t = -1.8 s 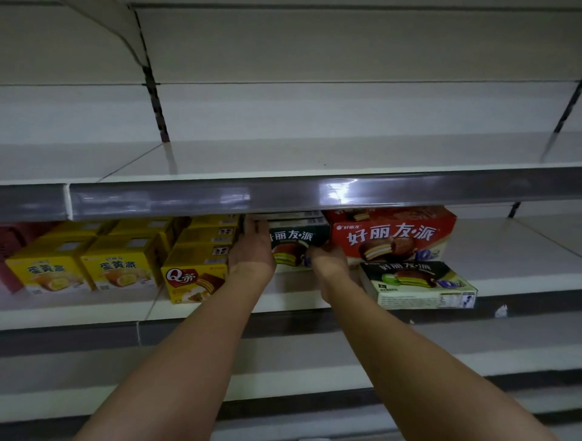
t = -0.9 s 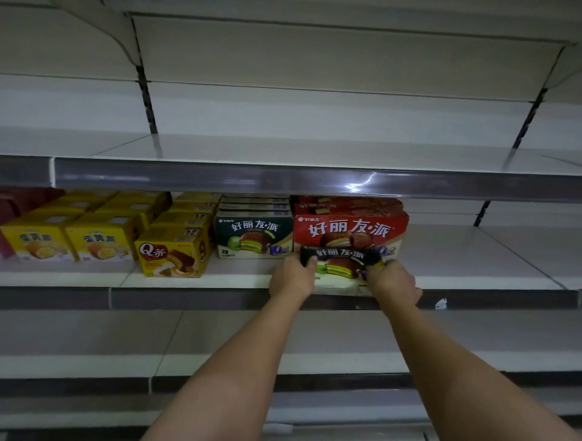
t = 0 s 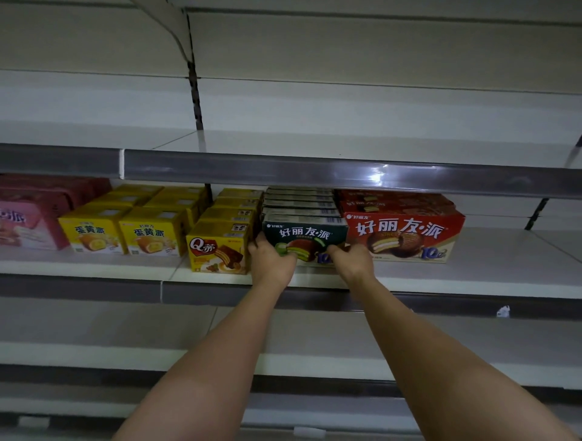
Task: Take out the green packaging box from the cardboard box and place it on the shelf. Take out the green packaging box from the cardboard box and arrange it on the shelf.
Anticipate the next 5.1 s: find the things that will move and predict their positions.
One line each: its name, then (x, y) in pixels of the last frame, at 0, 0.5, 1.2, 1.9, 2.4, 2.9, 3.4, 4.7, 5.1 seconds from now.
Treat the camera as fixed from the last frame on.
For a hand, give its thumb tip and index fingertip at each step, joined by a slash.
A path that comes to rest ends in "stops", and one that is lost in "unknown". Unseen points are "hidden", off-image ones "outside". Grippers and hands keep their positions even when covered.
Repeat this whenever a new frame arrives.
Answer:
dark green pie box: (304, 244) (295, 242) (289, 238) stops
left hand: (294, 251)/(267, 229) (290, 249)/(255, 224) (267, 290)/(246, 274) outside unknown
right hand: (329, 247)/(336, 244) (318, 245)/(329, 231) (331, 275)/(333, 264) outside unknown

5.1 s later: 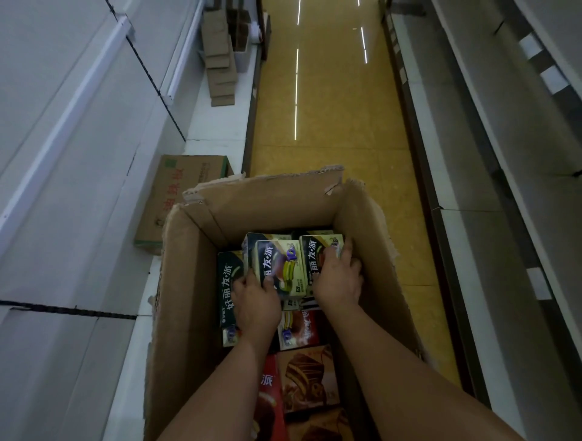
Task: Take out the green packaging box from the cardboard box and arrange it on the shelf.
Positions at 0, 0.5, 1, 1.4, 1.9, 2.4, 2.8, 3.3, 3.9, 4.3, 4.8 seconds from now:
stack of small pale green pie boxes: (298, 265) (291, 283) (303, 304) (362, 318) outside hidden hidden hidden hidden hidden hidden
left hand: (266, 274)/(250, 268) (268, 276)/(255, 272) (251, 310)/(225, 295) (309, 305)/(283, 298) (485, 401)/(383, 316) unknown
right hand: (318, 275)/(329, 244) (306, 281)/(327, 288) (364, 271)/(354, 283) (456, 347)/(423, 339) outside unknown

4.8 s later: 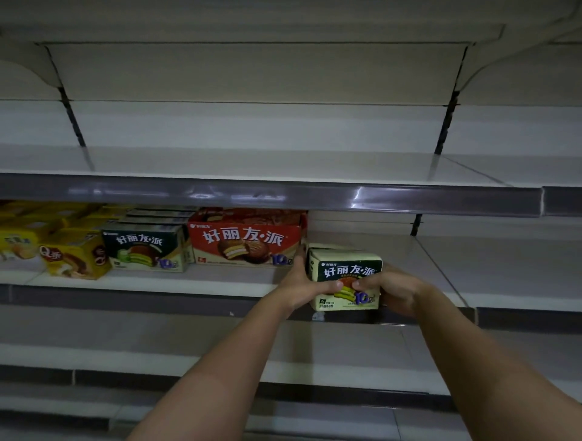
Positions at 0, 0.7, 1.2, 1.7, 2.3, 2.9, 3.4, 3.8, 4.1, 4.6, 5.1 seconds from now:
stack of small pale green pie boxes: (346, 281) (276, 290) (227, 289) (211, 167) (228, 150) (226, 151) stops
red choco pie box: (245, 244) (245, 244) (245, 244) (245, 244) (245, 244) (245, 244) (245, 244) (243, 243) (246, 243) (335, 249) (384, 234)
left hand: (346, 286)/(309, 247) (278, 303)/(250, 246) (228, 301)/(185, 224) (192, 157)/(157, 115) (221, 142)/(209, 122) (220, 160)/(177, 113) (202, 244)/(195, 236) (221, 242)/(198, 234) (214, 237)/(188, 235) (301, 242)/(266, 233) (359, 226)/(339, 220)
right hand: (350, 291)/(342, 274) (275, 303)/(277, 271) (223, 303)/(233, 259) (221, 177)/(237, 162) (236, 151)/(253, 141) (259, 157)/(287, 131) (298, 232)/(305, 225) (286, 242)/(306, 240) (289, 233)/(292, 236) (377, 245)/(397, 241) (419, 234)/(424, 227)

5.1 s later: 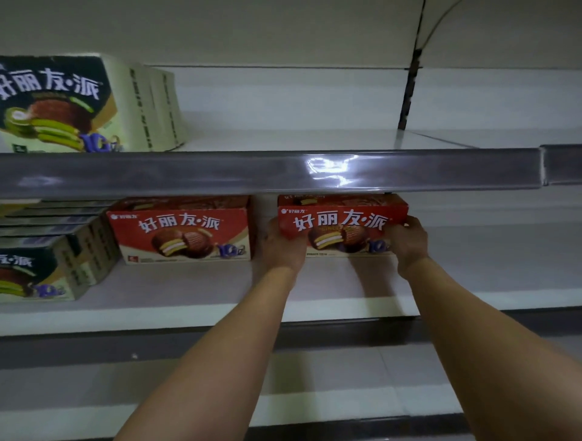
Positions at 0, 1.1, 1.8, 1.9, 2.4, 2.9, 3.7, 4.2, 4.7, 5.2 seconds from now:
red choco pie box: (343, 229) (334, 214) (334, 214) (334, 214) (334, 214) (334, 214) hidden hidden hidden hidden
red choco pie box: (180, 234) (183, 235) (220, 250) (242, 252) (323, 244) (348, 231) (348, 226) stops
red choco pie box: hidden hidden (186, 216) (186, 216) (186, 216) (186, 216) (194, 219) (194, 228) (222, 261) (347, 256)
left hand: (312, 221)/(289, 216) (142, 239)/(116, 238) (161, 256)/(138, 244) (190, 258)/(167, 246) (266, 245)/(264, 236) (315, 235)/(300, 224) (174, 235)/(151, 223) (170, 229)/(131, 230) (182, 250)/(131, 258) (302, 254)/(277, 254)
right hand: (385, 227)/(391, 218) (252, 239)/(251, 229) (284, 239)/(292, 229) (310, 241)/(316, 234) (381, 244)/(379, 257) (379, 233)/(390, 242) (229, 232)/(260, 221) (222, 222)/(242, 222) (285, 232)/(298, 244) (423, 236)/(419, 250)

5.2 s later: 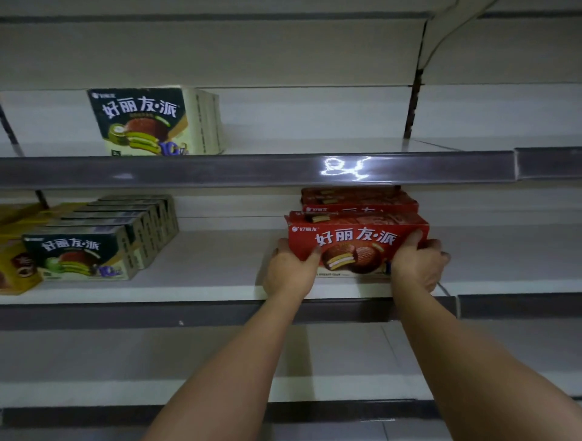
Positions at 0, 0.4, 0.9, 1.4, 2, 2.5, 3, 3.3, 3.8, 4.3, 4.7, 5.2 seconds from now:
stack of small pale green pie boxes: (150, 122) (150, 122) (150, 122) (150, 122) (167, 134) (153, 76) (176, 206) (212, 295) (249, 247) (250, 258) (260, 249) (264, 228)
red choco pie box: (357, 247) (369, 238) (352, 223) (354, 232) stops
left hand: (319, 243)/(297, 244) (341, 237)/(320, 227) (288, 233)/(291, 235) (187, 142)/(200, 153) (89, 58)/(159, 114) (98, 7)/(142, 44) (112, 175)/(142, 150) (173, 259)/(198, 253) (216, 200)/(239, 229) (237, 231)/(252, 245) (251, 274)/(247, 236) (258, 246)/(242, 228)
right hand: (423, 228)/(421, 242) (416, 227)/(414, 230) (341, 195)/(345, 202) (248, 102)/(243, 114) (200, 55)/(208, 111) outside/(196, 46) (241, 173)/(226, 177) (264, 243)/(229, 252) (286, 207)/(285, 225) (267, 225)/(272, 239) (281, 261)/(299, 244) (275, 240)/(275, 243)

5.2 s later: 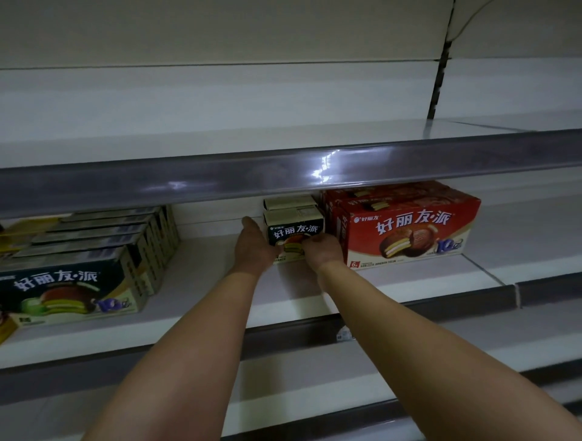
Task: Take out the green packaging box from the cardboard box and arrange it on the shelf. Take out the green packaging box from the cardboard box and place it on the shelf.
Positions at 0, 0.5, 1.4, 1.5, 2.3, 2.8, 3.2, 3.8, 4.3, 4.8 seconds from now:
stack of small pale green pie boxes: (295, 230) (293, 234) (305, 241) (305, 241) hidden hidden hidden hidden hidden hidden
left hand: (283, 249)/(261, 230) (262, 240)/(254, 238) outside unknown
right hand: (308, 242)/(305, 245) (304, 247)/(304, 257) outside outside unknown

